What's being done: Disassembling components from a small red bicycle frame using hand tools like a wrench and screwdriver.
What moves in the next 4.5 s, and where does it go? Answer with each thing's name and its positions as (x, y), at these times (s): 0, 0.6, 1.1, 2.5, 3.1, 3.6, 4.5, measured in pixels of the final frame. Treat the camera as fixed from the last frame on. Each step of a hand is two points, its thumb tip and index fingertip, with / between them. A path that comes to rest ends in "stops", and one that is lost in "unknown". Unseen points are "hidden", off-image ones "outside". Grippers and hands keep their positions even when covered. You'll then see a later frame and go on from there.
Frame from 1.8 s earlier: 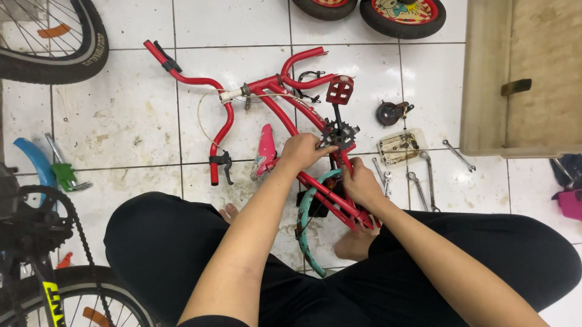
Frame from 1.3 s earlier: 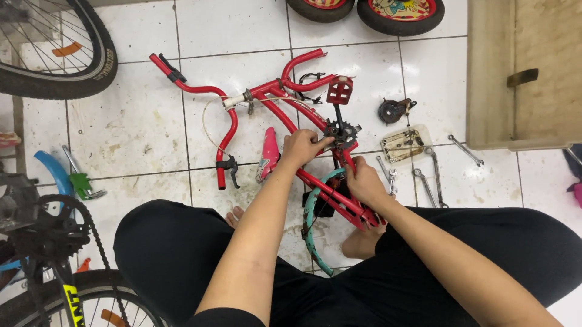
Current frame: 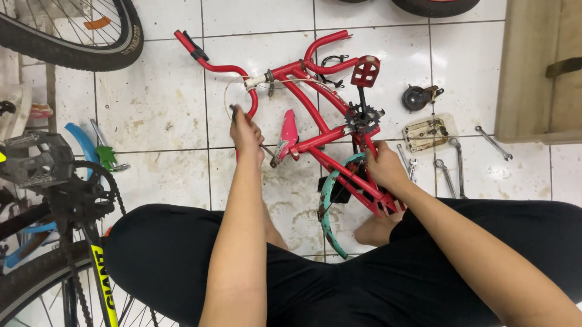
long metal ring wrench: (256, 137) (285, 123) (295, 116) (315, 108) (322, 113) (309, 120) (289, 194)
small red bicycle frame with pink saddle: (323, 139) (324, 138) (324, 137) (327, 135) (331, 133) (329, 133) (318, 155)
left hand: (235, 109)/(247, 120) (280, 91)/(293, 106) (294, 94)/(307, 109) (332, 101)/(330, 96) (339, 111)/(337, 107) (324, 88)/(332, 97) (281, 137)/(288, 134)
right hand: (368, 151)/(373, 149) (367, 151)/(372, 149) (367, 150)/(372, 148) (367, 150)/(371, 148) (367, 148)/(371, 146) (368, 148)/(375, 146) (290, 188)/(287, 183)

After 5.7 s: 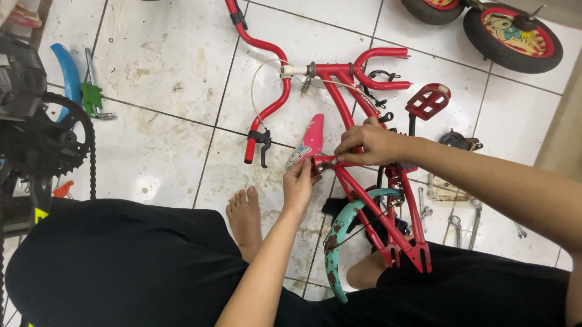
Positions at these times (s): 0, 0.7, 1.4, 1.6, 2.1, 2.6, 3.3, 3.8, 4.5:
long metal ring wrench: (355, 143) (339, 133) (351, 108) (378, 120) (366, 140) (358, 149) (357, 150) (329, 128) (338, 133)
left hand: (307, 160)/(313, 159) (315, 163)/(313, 160) (322, 167)/(321, 157) (323, 170)/(323, 162) (316, 170)/(315, 159) stops
right hand: (340, 160)/(338, 157) (322, 142)/(337, 147) (333, 111)/(351, 118) (355, 120)/(375, 129) (348, 149)/(357, 149) (341, 157)/(347, 154) (343, 159)/(351, 159) (316, 137)/(333, 135) (322, 136)/(338, 137)

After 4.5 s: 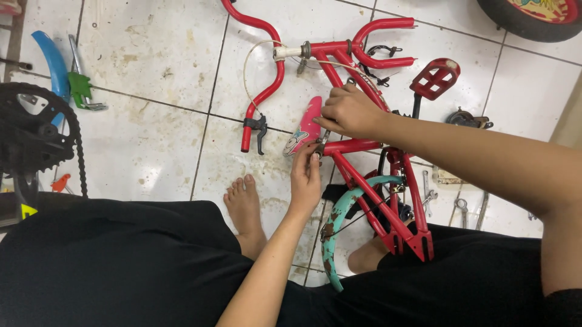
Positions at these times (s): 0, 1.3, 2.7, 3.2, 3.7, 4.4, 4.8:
long metal ring wrench: (335, 116) (346, 120) (353, 139) (355, 135) (341, 147) (358, 141) (352, 142)
small red bicycle frame with pink saddle: (353, 145) (353, 144) (344, 144) (345, 145) (345, 150) (345, 138) (342, 138)
left hand: (314, 154)/(320, 144) (313, 152)/(321, 142) (296, 148)/(306, 139) (305, 148)/(308, 141) (295, 141)/(299, 127) (276, 149)/(279, 138) (284, 149)/(291, 138)
right hand: (318, 121)/(335, 121) (339, 120)/(346, 115) (335, 148)/(338, 144) (338, 148)/(340, 146) (352, 146)/(361, 161) (364, 140)/(361, 137) (357, 145)/(355, 141)

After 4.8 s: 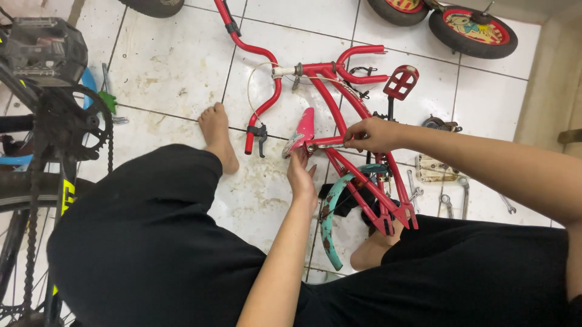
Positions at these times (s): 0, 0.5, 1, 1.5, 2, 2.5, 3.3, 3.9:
long metal ring wrench: (346, 144) (347, 146) (332, 129) (337, 116) (351, 144) (359, 136) (349, 145) (342, 128)
small red bicycle frame with pink saddle: (337, 142) (340, 149) (348, 148) stops
left hand: (291, 150)/(296, 145) (301, 145)/(305, 145) (305, 149)/(308, 145) (303, 146)/(306, 142) (302, 145)/(309, 142) (301, 142)/(306, 138) (300, 145)/(312, 141) (304, 144)/(314, 141)
right hand: (349, 144)/(348, 143) (351, 143)/(353, 146) (331, 133)/(338, 131) (329, 122)/(340, 122) (360, 147)/(358, 142) (366, 139)/(361, 134) (351, 147)/(342, 147) (345, 130)/(336, 129)

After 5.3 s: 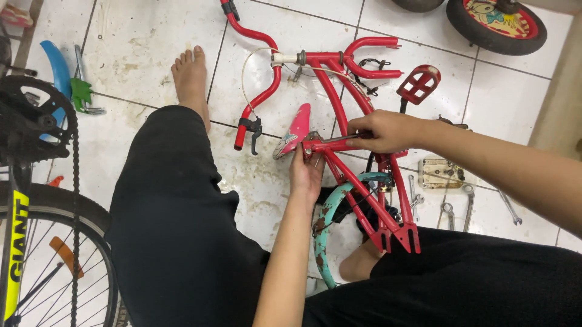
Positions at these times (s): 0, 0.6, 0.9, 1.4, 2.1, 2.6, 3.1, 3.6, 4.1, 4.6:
long metal ring wrench: (355, 135) (351, 145) (350, 145) (346, 135) (315, 107) (353, 138) (353, 142) (347, 132) (344, 131) (331, 122)
right hand: (353, 142)/(353, 140) (348, 146)/(351, 153) (345, 146)/(349, 155) (345, 138)/(349, 140) (309, 116)/(318, 108) (349, 142)/(348, 138) (346, 149)/(345, 145) (343, 140)/(346, 141) (342, 139)/(344, 137) (319, 132)/(339, 131)

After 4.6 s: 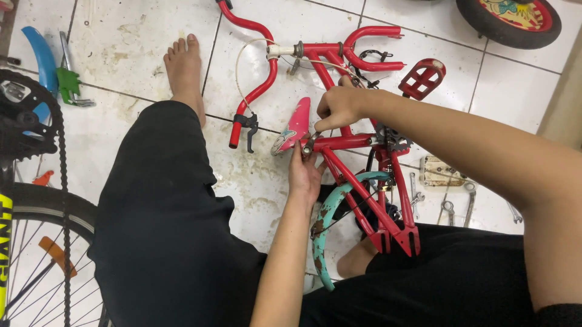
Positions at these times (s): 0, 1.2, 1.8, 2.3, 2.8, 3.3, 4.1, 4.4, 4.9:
long metal ring wrench: (329, 117) (274, 101) (354, 133) (349, 135) (344, 129) (341, 126) (335, 113) (334, 110) (315, 104)
right hand: (316, 129)/(337, 127) (266, 122)/(281, 115) (354, 135)/(348, 136) (350, 140)/(347, 140) (343, 132)/(343, 129) (342, 131)/(340, 128) (332, 119)/(324, 98) (339, 104)/(347, 108) (301, 86)/(311, 83)

